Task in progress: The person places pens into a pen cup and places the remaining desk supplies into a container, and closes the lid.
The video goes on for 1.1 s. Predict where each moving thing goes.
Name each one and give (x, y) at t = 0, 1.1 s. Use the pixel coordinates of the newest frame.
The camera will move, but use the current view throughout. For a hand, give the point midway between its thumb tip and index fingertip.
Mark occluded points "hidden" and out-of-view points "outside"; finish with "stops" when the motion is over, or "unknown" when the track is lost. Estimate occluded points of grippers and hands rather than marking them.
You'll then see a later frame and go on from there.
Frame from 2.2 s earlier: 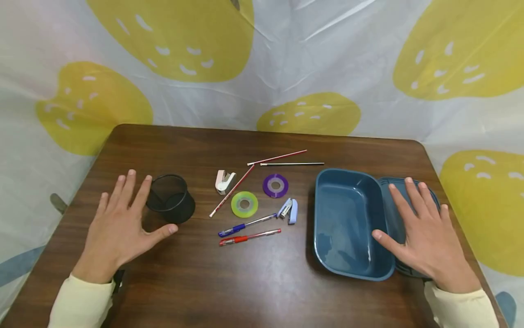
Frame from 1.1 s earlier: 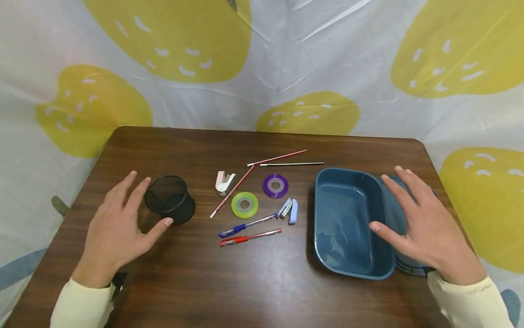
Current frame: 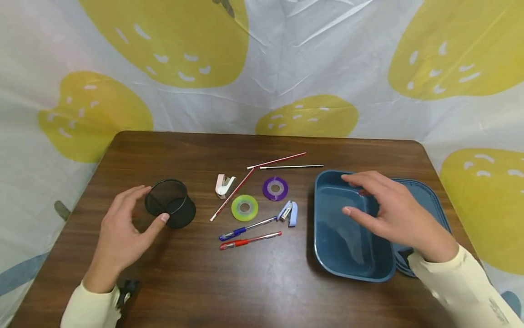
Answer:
right hand: (342, 194) (282, 207)

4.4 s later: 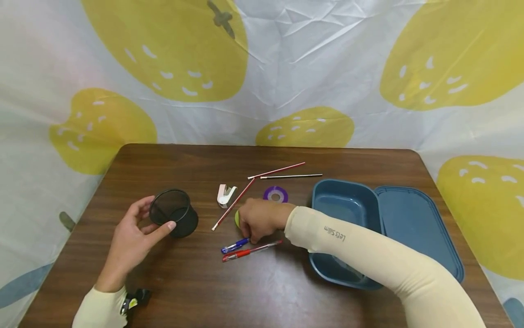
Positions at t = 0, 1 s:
blue pen: (249, 239) (240, 233)
right hand: (256, 237) (246, 231)

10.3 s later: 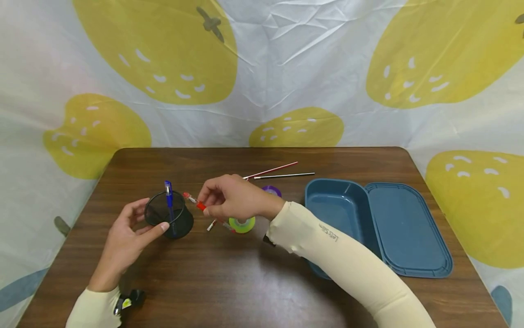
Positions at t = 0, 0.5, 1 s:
red pen: (209, 212) (192, 193) (180, 186)
right hand: (211, 208) (197, 190) (187, 181)

